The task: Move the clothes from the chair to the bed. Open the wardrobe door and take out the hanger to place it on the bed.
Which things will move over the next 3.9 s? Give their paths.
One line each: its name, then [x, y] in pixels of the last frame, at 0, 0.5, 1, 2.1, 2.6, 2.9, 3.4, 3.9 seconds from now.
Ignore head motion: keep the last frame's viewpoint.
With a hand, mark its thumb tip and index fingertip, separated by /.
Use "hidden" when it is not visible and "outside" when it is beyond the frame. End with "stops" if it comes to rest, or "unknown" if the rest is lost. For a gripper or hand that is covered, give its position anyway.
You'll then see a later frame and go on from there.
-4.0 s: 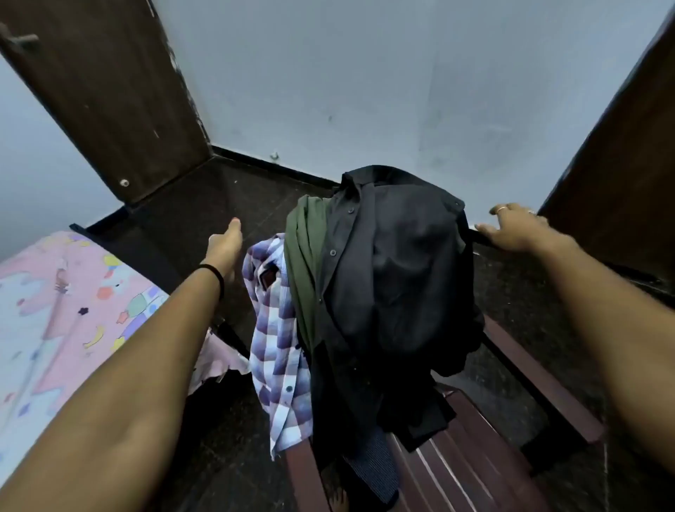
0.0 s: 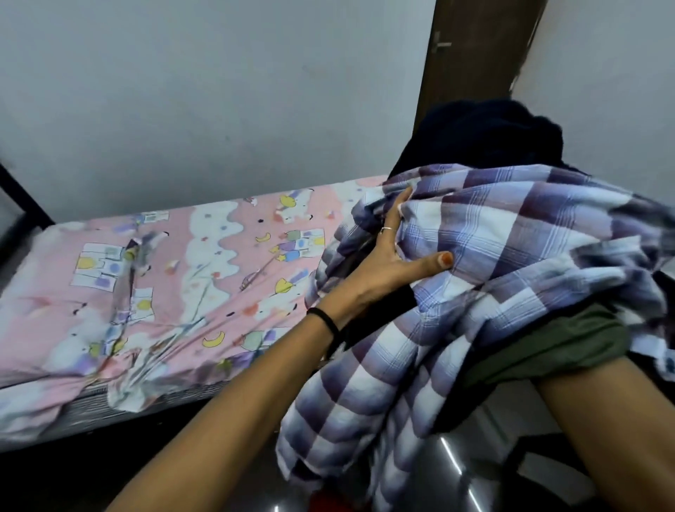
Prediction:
pile of clothes: [485, 274] [400, 239] [374, 227] [380, 253] [380, 253] [380, 253] hidden hidden

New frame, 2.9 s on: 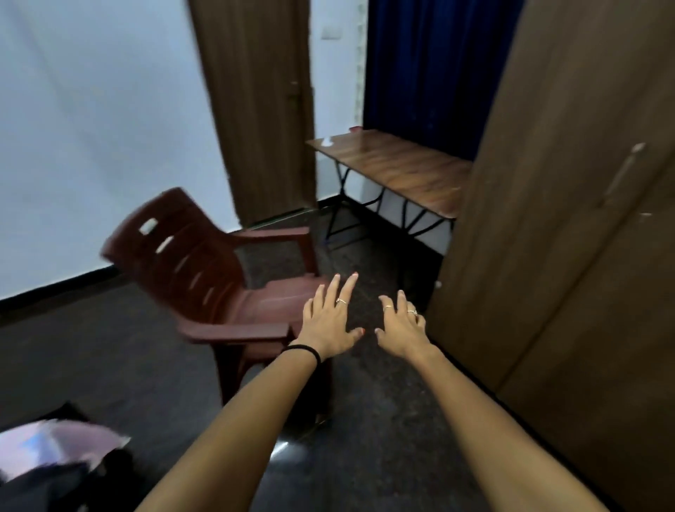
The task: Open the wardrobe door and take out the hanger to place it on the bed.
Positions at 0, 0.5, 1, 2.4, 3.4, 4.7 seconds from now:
wooden wardrobe door: [617, 359] [617, 359] [617, 359] outside outside outside
left hand: [363, 327]/[353, 271] [531, 266]/[543, 215] [618, 174]/[656, 123] outside outside outside
right hand: [377, 326]/[386, 291] [553, 274]/[574, 244] [642, 188]/outside [653, 177]/outside outside outside

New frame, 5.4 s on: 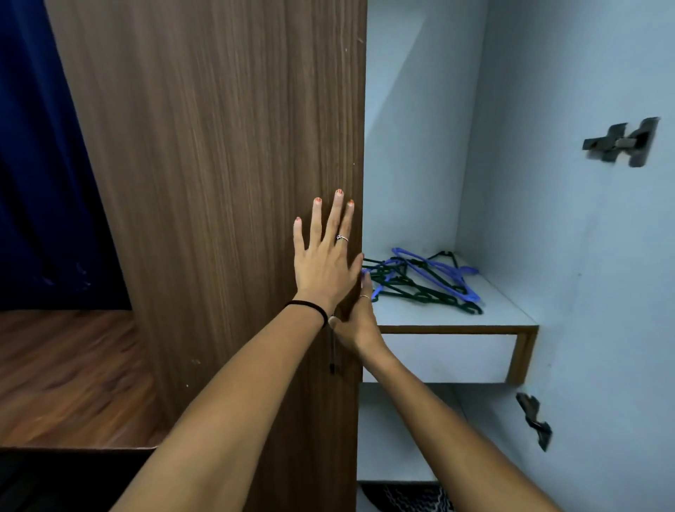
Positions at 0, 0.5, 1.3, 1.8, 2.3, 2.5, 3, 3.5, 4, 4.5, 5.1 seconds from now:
wooden wardrobe door: [237, 243] [239, 239] [155, 430] outside [218, 272] stops
left hand: [363, 251]/[346, 200] [365, 277]/[345, 214] [187, 453]/[98, 334] outside outside [10, 501]/outside [304, 473]/[291, 386] [346, 379]/[336, 315] [319, 341]/[320, 294] [320, 284]/[323, 251] [327, 275]/[322, 246]
right hand: [326, 318]/[365, 272] [314, 319]/[354, 292] outside/[187, 472] outside outside/[40, 446] [203, 503]/[226, 402] [437, 463]/[443, 388] [431, 384]/[442, 332] [398, 343]/[413, 309] [402, 277]/[418, 260] [394, 270]/[399, 276]

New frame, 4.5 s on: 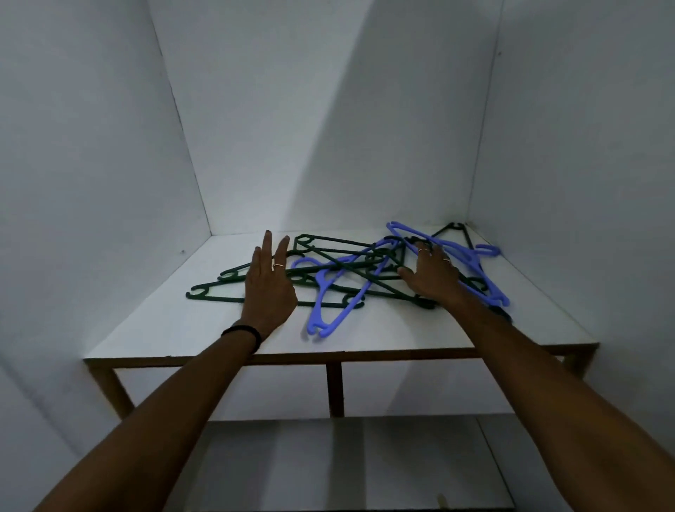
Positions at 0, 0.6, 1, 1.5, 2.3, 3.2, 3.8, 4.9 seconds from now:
green plastic hanger: [353, 259] [358, 263] [338, 223] [235, 234] [224, 256] [263, 251] [235, 268] [253, 241]
green plastic hanger: [290, 274] [290, 274] [290, 274] [290, 274] [308, 254] [312, 236] [257, 258] [277, 216]
blue plastic hanger: [340, 285] [340, 285] [340, 285] [340, 285] [340, 285] [340, 285] [342, 277] [358, 222]
left hand: [281, 288]/[282, 240] [294, 269]/[285, 230] [289, 224]/[290, 231] [249, 209]/[260, 212] [231, 224]/[246, 238] [277, 210]/[293, 224] [247, 231]/[254, 235] [262, 198]/[271, 205]
right hand: [397, 270]/[420, 244] [386, 257]/[394, 266] [343, 213]/[340, 218] [271, 230]/[269, 238] [360, 251]/[364, 254] [377, 189]/[370, 202] [282, 307]/[304, 287] [368, 261]/[368, 231]

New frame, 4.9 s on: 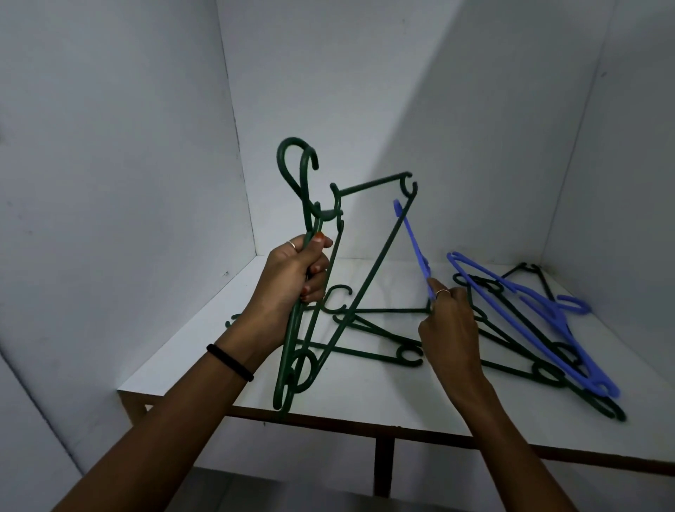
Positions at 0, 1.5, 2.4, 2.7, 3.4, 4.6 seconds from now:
green plastic hanger: [306, 285] [365, 276] [414, 307] [422, 310] [413, 314] [390, 323]
green plastic hanger: [337, 264] [388, 277] [461, 316] [468, 318] [463, 318] [436, 327]
blue plastic hanger: [422, 264] [403, 272] [453, 302] [459, 306] [452, 309] [433, 320]
blue plastic hanger: [536, 315] [536, 315] [546, 314] [533, 287] [459, 308] [430, 318]
left hand: [321, 238]/[331, 248] [398, 258]/[395, 263] [442, 273]/[436, 273] [445, 275]/[442, 272] [455, 279]/[442, 275] [431, 295]/[420, 287]
right hand: [433, 314]/[435, 277] [379, 331]/[377, 286] [581, 343]/[590, 359] [564, 314]/[564, 315] [463, 324]/[458, 325] [553, 341]/[562, 350]

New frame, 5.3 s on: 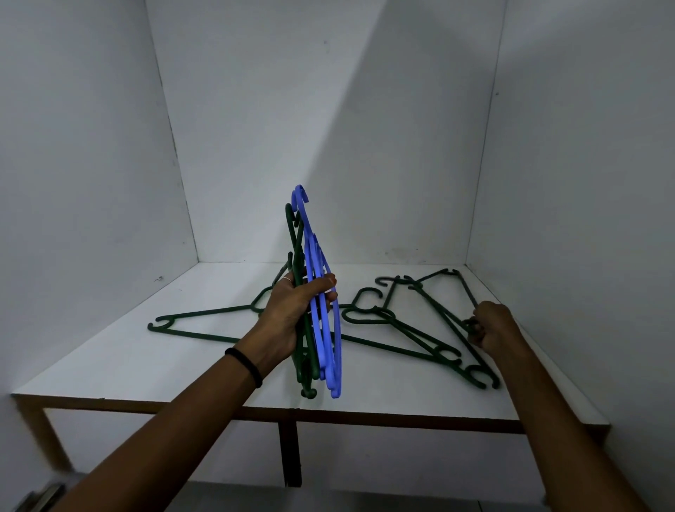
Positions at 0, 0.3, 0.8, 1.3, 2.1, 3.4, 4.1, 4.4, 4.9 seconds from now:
green plastic hanger: [298, 306] [299, 305] [299, 306] [286, 306] [283, 330] [274, 323] [225, 321] [208, 319] [197, 336]
green plastic hanger: [308, 301] [309, 300] [309, 299] [296, 299] [291, 328] [282, 319] [235, 318] [218, 315] [205, 327]
blue plastic hanger: [319, 296] [318, 295] [316, 296] [305, 296] [301, 324] [289, 312] [244, 289] [226, 285] [212, 300]
blue plastic hanger: [330, 301] [330, 300] [327, 301] [315, 298] [312, 326] [298, 312] [261, 291] [245, 287] [225, 301]
green plastic hanger: [448, 296] [433, 274] [338, 297] [324, 301] [323, 325] [307, 317] [260, 323] [244, 320] [227, 330]
green plastic hanger: [430, 325] [430, 325] [430, 325] [430, 325] [428, 303] [319, 315] [274, 322] [259, 320] [241, 330]
green plastic hanger: [369, 327] [369, 327] [369, 327] [369, 327] [369, 327] [369, 327] [369, 327] [366, 325] [362, 272]
left hand: [334, 278]/[331, 276] [333, 281]/[331, 271] [331, 278]/[323, 262] [322, 275]/[321, 269] [323, 311]/[314, 288] [312, 297]/[323, 291] [271, 287]/[270, 289] [248, 287]/[255, 286] [236, 303]/[249, 302]
right hand: [477, 319]/[475, 312] [450, 315]/[450, 305] [347, 335]/[331, 337] [368, 313]/[363, 323] [466, 316]/[463, 316] [321, 329]/[311, 338] [402, 306]/[401, 313] [412, 327]/[423, 329] [403, 280]/[400, 274]

